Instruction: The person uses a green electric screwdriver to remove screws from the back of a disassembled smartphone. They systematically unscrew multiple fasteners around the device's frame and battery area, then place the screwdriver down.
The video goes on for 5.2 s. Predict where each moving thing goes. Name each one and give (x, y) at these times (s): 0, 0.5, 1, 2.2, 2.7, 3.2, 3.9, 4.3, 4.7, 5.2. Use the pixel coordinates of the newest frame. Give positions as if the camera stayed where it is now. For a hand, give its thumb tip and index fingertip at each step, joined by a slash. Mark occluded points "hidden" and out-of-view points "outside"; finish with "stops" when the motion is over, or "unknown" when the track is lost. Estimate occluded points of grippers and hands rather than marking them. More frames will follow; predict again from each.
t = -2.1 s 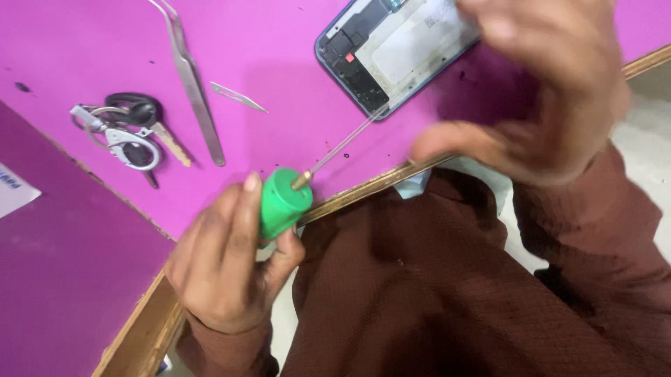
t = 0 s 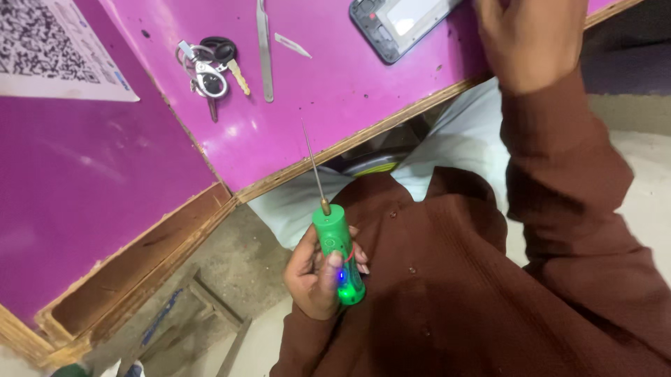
green electric screwdriver: (334, 239) (337, 233) (338, 229) (352, 200) (375, 132) (358, 90) stops
disassembled smartphone: (409, 13) (409, 13) (409, 13) (421, 25) (404, 26) (394, 11) outside outside stops
left hand: (338, 254)/(336, 217) (338, 247)/(338, 211) (338, 246)/(340, 208) (345, 215)/(356, 175) (369, 134)/(383, 117) (362, 109)/(351, 71) (357, 109)/(348, 79) (356, 110)/(348, 82) (358, 109)/(348, 80) (356, 109)/(348, 76)

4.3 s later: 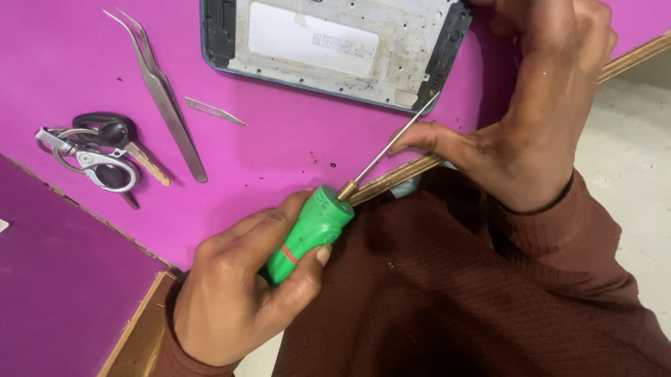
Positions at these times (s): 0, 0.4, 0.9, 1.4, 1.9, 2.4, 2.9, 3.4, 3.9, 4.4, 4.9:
disassembled smartphone: (333, 46) (334, 51) (336, 54) (336, 55) (333, 58) (314, 62) (335, 51) (330, 53) (329, 55) (334, 64) (336, 50)
right hand: (417, 153)/(522, 0) (427, 155)/(512, 17) (426, 155)/(503, 24) (424, 157)/(493, 27) (420, 158)/(488, 26) (422, 157)/(481, 23) (420, 156)/(483, 8) (414, 154)/(460, 48) (408, 155)/(431, 99) (405, 157)/(433, 105) (405, 140)/(392, 111)

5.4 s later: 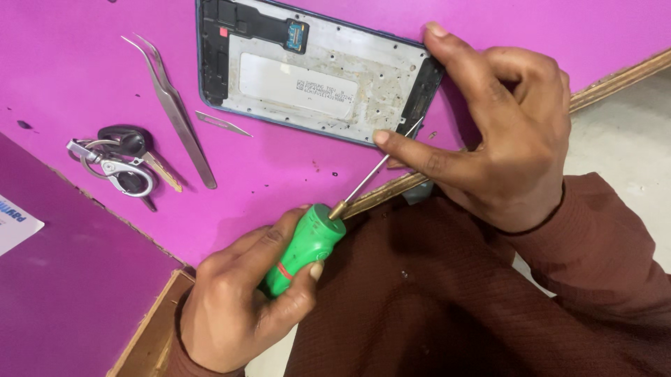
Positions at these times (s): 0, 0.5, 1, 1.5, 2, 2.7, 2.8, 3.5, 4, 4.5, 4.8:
green electric screwdriver: (313, 237) (308, 252) (288, 274) (301, 259) (297, 248) (300, 251) (304, 252) (306, 261) (305, 253) stops
disassembled smartphone: (316, 74) (278, 92) (293, 74) (296, 76) (300, 69) (300, 55) (299, 51) (296, 50) stops
left hand: (313, 265)/(299, 208) (308, 277)/(292, 221) (291, 293)/(265, 240) (301, 287)/(279, 229) (298, 276)/(277, 218) (303, 273)/(283, 218) (305, 275)/(284, 221) (310, 286)/(284, 229) (304, 282)/(282, 220) (306, 286)/(281, 220) (310, 286)/(282, 223)
right hand: (386, 148)/(381, 111) (396, 184)/(400, 122) (337, 187)/(413, 87) (359, 164)/(411, 98) (371, 162)/(364, 136) (377, 157)/(358, 134) (374, 156)/(358, 131) (347, 156)/(340, 130) (348, 160)/(367, 117) (352, 151)/(393, 64) (351, 146)/(405, 50)

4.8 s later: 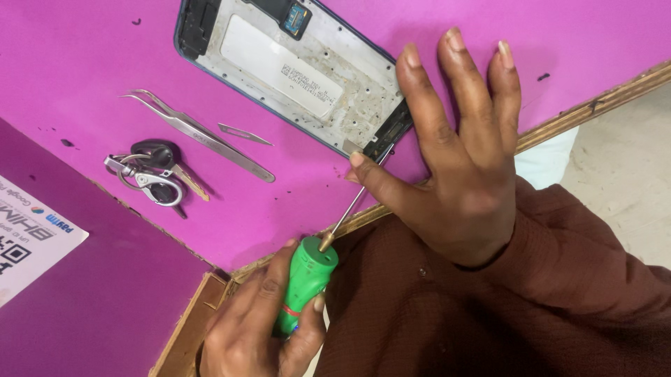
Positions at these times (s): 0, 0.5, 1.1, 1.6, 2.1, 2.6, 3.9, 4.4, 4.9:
green electric screwdriver: (310, 269) (311, 266) (311, 263) (306, 259) (307, 256) (309, 254) (307, 244) (305, 242) (303, 248)
left hand: (315, 297)/(288, 238) (312, 294)/(289, 234) (312, 289)/(286, 232) (307, 285)/(283, 231) (306, 278)/(284, 223) (309, 276)/(283, 224) (305, 272)/(282, 215) (303, 266)/(281, 211) (304, 271)/(277, 222)
right hand: (354, 164)/(405, 72) (358, 163)/(406, 75) (356, 165)/(407, 74) (356, 168)/(408, 77) (357, 173)/(402, 76) (355, 173)/(399, 78) (351, 163)/(394, 73) (357, 175)/(364, 154) (356, 178)/(406, 175)

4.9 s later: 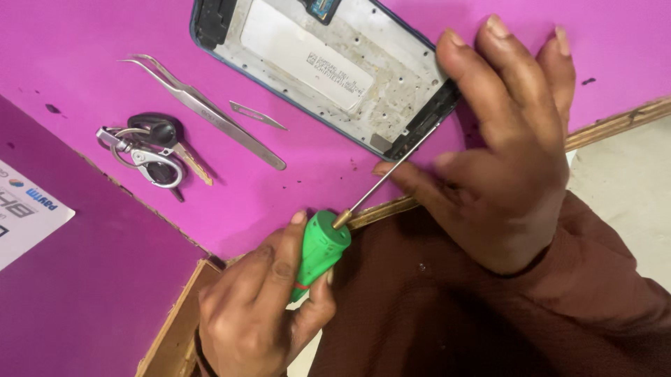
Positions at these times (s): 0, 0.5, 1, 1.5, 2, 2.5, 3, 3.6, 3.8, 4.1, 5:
right hand: (385, 169)/(439, 169) (379, 173)/(402, 168) (380, 172)/(379, 160) (381, 175)/(386, 166) (379, 166)/(377, 156) (376, 172)/(377, 157) (376, 175)/(374, 156) (378, 165)/(370, 150) (379, 170)/(373, 154) (376, 167)/(372, 149) (375, 164)/(366, 144)

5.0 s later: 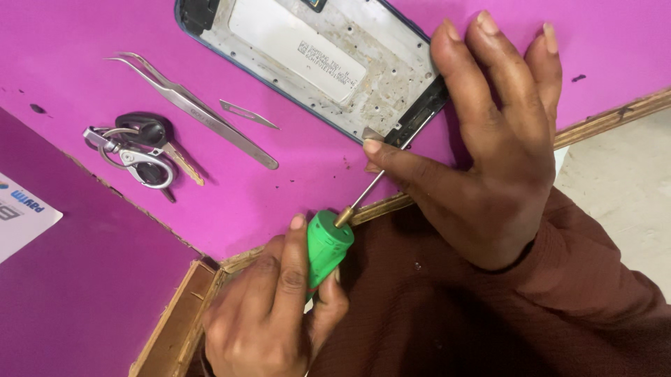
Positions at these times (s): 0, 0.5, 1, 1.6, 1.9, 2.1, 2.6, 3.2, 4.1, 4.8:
left hand: (323, 262)/(296, 215) (326, 257)/(300, 211) (325, 259)/(295, 217) (324, 257)/(296, 212) (328, 254)/(299, 212) (326, 256)/(295, 216) (327, 254)/(297, 212) (324, 249)/(297, 207) stops
right hand: (372, 165)/(365, 145) (372, 166)/(367, 143) (371, 164)/(366, 143) (372, 170)/(368, 145) (370, 170)/(366, 147) (368, 172)/(362, 146) (367, 166)/(366, 148) (375, 167)/(373, 145) (377, 168)/(380, 148) (382, 172)/(379, 136)

